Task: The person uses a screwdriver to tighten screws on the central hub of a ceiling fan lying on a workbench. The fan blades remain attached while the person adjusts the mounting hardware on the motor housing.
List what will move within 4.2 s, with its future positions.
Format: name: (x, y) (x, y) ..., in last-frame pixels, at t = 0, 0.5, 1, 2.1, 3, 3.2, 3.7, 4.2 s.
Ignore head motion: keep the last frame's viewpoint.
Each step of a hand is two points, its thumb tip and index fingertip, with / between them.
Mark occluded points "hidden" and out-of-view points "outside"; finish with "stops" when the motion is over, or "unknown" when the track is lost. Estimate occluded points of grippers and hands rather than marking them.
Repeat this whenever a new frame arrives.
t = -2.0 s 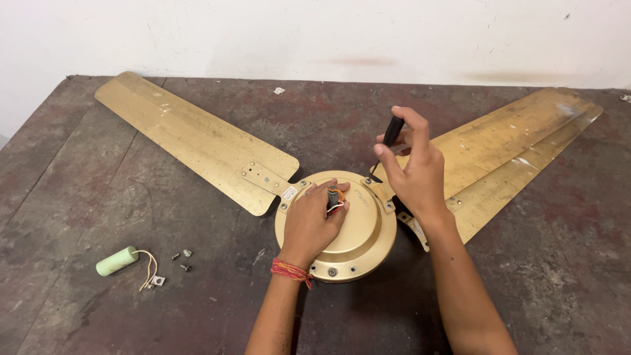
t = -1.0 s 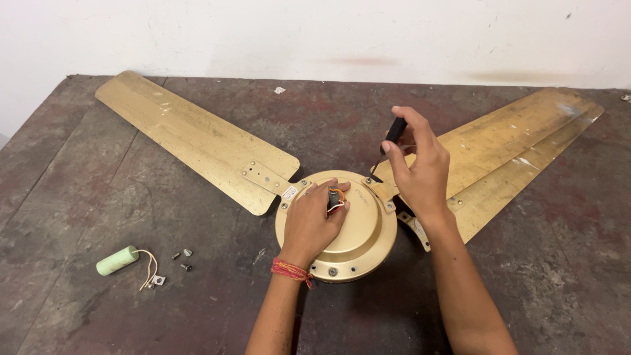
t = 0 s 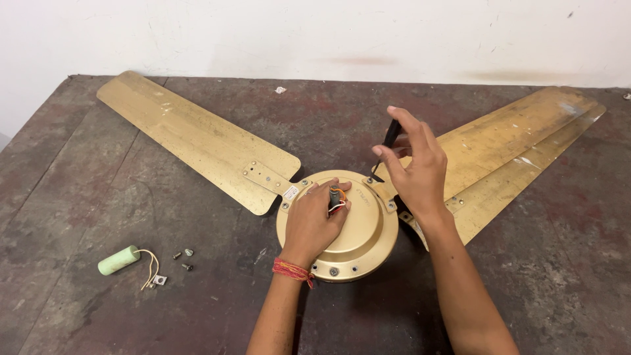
right hand: (377, 147)/(393, 111) (375, 147)/(394, 109) (379, 145)/(394, 109) (388, 141)/(397, 104) stops

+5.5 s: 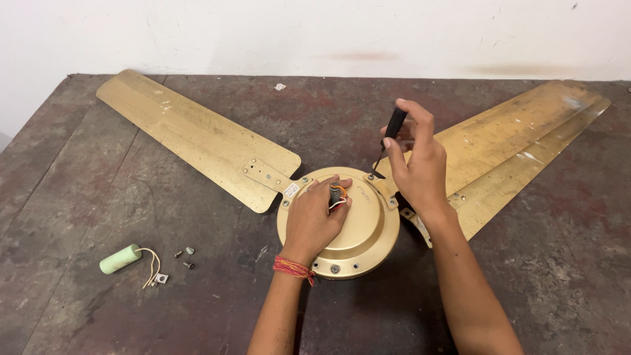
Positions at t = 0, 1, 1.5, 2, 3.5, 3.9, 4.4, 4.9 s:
right hand: (386, 137)/(403, 101) (386, 134)/(406, 102) (385, 139)/(404, 101) (384, 140)/(404, 98) (380, 141)/(407, 102) (380, 143)/(406, 103) (382, 142)/(404, 105) (385, 141)/(401, 114)

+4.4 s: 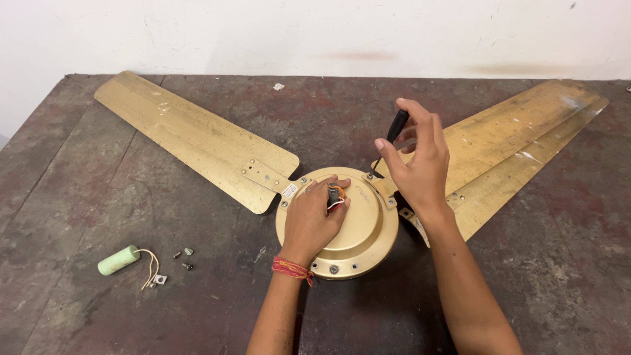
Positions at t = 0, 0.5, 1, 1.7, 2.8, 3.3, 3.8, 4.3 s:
black-handled screwdriver: (393, 132) (386, 131) (351, 124) (313, 116) (326, 136) (416, 113) (402, 136) (402, 135)
left hand: (347, 199)/(348, 183) (347, 199)/(348, 183) (347, 199)/(347, 184) (352, 200)/(351, 182) (354, 215)/(354, 197) (345, 203)/(344, 190) (347, 201)/(347, 185) (347, 200)/(347, 185)
right hand: (380, 141)/(401, 104) (383, 141)/(398, 114) (384, 140)/(385, 130) (363, 133)/(364, 118) (336, 139)/(330, 131) (400, 129)/(417, 112) (383, 144)/(406, 138) (382, 146)/(404, 140)

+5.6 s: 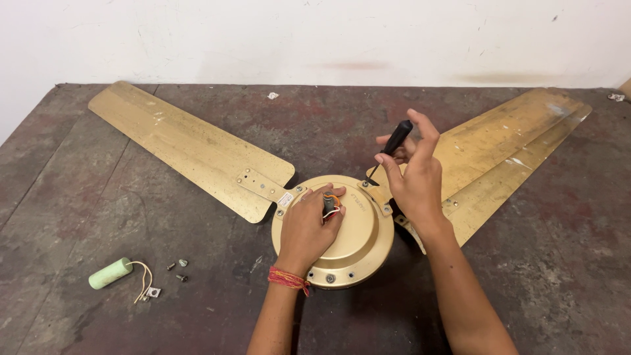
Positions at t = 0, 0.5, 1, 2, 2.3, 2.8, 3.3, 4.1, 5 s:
right hand: (379, 153)/(408, 114) (375, 156)/(402, 115) (381, 153)/(404, 115) (386, 157)/(400, 112) (379, 153)/(397, 115) (381, 152)/(397, 116) (369, 158)/(393, 117) (382, 154)/(398, 114) (377, 153)/(397, 121)

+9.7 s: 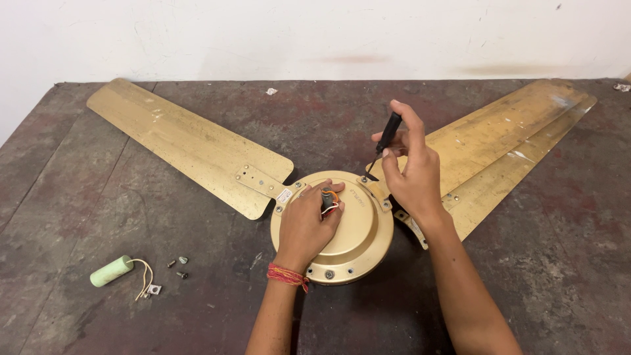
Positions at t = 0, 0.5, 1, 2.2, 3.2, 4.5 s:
right hand: (386, 149)/(398, 102) (382, 148)/(397, 110) (382, 149)/(396, 111) (371, 149)/(391, 109) (385, 144)/(405, 110) (380, 149)/(398, 109)

